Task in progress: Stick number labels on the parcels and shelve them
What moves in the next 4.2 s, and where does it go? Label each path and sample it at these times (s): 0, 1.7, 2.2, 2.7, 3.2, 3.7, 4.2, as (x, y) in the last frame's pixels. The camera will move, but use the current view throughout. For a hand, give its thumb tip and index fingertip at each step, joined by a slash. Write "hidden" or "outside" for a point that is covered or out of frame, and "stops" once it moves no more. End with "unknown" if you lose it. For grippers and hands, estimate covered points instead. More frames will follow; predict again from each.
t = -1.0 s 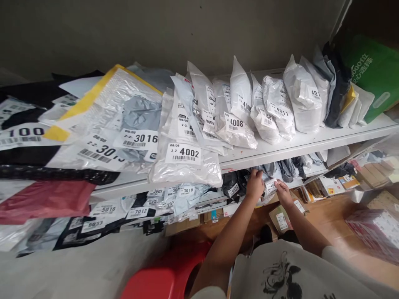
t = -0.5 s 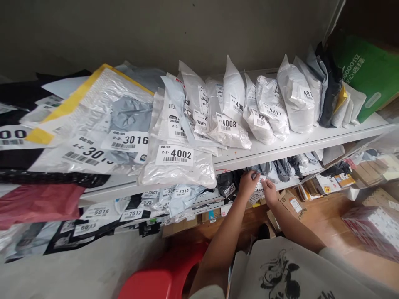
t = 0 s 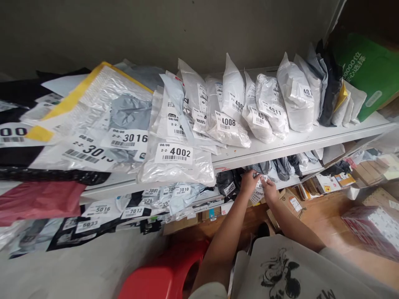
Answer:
strip of white number labels: (258, 191) (254, 212) (246, 208) (243, 211) (273, 212) (274, 191) (275, 183)
right hand: (261, 177)/(258, 179) (245, 202)/(251, 190) (239, 187)/(245, 180) (232, 197)/(234, 198) (269, 196)/(271, 200) (278, 181)/(274, 181) (280, 166)/(279, 171)

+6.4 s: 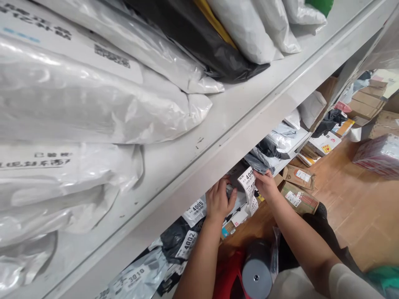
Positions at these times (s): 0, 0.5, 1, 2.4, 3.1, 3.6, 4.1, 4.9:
strip of white number labels: (249, 189) (249, 189) (247, 189) (238, 206) (243, 207) (258, 226) (265, 205) (261, 211)
left hand: (232, 187)/(232, 184) (233, 187)/(232, 185) (233, 187)/(232, 185) (234, 187)/(232, 188) (235, 180)/(235, 181) (233, 181)/(233, 174) (245, 177)/(249, 181) (243, 170)/(245, 170)
right hand: (252, 172)/(252, 163) (251, 172)/(251, 162) (247, 170)/(249, 158) (235, 188)/(242, 194) (234, 198)/(245, 197) (252, 212)/(255, 210) (262, 187)/(260, 185) (255, 184)/(258, 188)

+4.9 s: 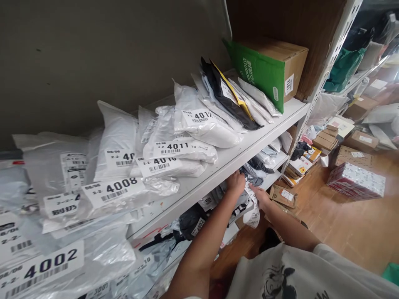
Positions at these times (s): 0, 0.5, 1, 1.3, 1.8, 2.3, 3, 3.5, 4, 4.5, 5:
strip of white number labels: (252, 208) (268, 197) (255, 186) (260, 192) (270, 189) (258, 173) (260, 178) (261, 180) (283, 196) (281, 183) (270, 170)
left hand: (242, 177)/(242, 178) (247, 177)/(254, 176) (249, 173)/(247, 172) (249, 172)/(247, 172) (244, 166)/(251, 160) (252, 160)/(252, 166) (253, 164)/(252, 166) (252, 164)/(250, 163) (254, 168)/(258, 162) (262, 160)/(268, 159) (259, 161)/(263, 154)
right hand: (249, 187)/(250, 192) (267, 190)/(265, 192) (252, 173)/(257, 180) (255, 177)/(260, 184) (272, 183)/(270, 185) (256, 163)/(256, 167) (256, 164)/(256, 168) (256, 168)/(261, 175) (281, 179)/(282, 187) (280, 172)/(277, 176) (270, 160)/(267, 163)

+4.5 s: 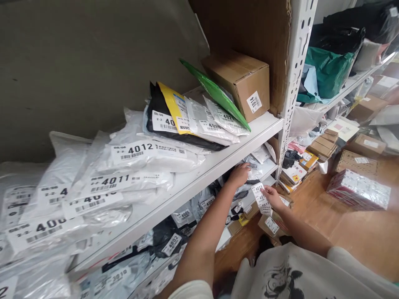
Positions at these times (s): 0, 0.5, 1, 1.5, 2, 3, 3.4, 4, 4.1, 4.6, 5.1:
strip of white number labels: (262, 200) (252, 185) (252, 184) (253, 194) (268, 197) (256, 183) (260, 179) (266, 173) (263, 171) (259, 174) (260, 173)
left hand: (245, 173)/(252, 172) (242, 174)/(247, 166) (246, 167)/(246, 167) (245, 166)/(245, 165) (245, 171)/(255, 169) (252, 166)/(251, 165) (252, 167)/(250, 165) (254, 163)/(257, 167) (251, 165)/(255, 168) (254, 160)/(254, 159) (254, 157)/(254, 159)
right hand: (260, 189)/(260, 192) (251, 174)/(251, 176) (248, 168)/(251, 174) (252, 174)/(253, 179) (267, 181)/(266, 181) (255, 166)/(262, 174) unknown

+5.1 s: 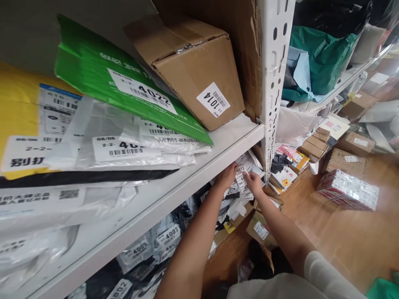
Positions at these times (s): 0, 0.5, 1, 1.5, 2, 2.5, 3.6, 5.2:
strip of white number labels: (244, 186) (246, 186) (254, 203) (263, 195) (244, 185) (239, 185) (241, 187) (296, 216)
left hand: (237, 167)/(237, 168) (239, 168)/(237, 168) (238, 167)/(235, 164) (235, 172)/(246, 173) (237, 168)/(239, 169) (234, 168)/(234, 171) (235, 170)/(236, 171) (265, 154)/(262, 149)
right hand: (243, 171)/(249, 180) (245, 170)/(251, 179) (258, 185)/(263, 194) (265, 184)/(262, 185) (242, 172)/(242, 176) (239, 170)/(243, 179) (245, 175)/(242, 184) (298, 208)/(298, 216)

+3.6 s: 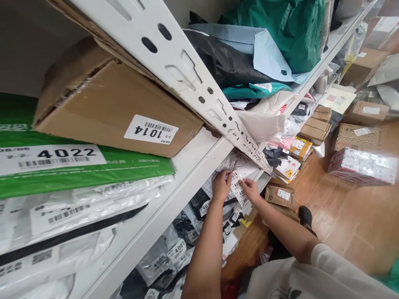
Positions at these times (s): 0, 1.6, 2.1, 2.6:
strip of white number labels: (239, 190) (299, 209) (308, 223) (321, 243)
left hand: (230, 174)/(232, 175) (259, 150)/(255, 146) (268, 173)/(267, 170) outside/(316, 298)
right hand: (238, 179)/(240, 186) (300, 202)/(302, 208) unknown

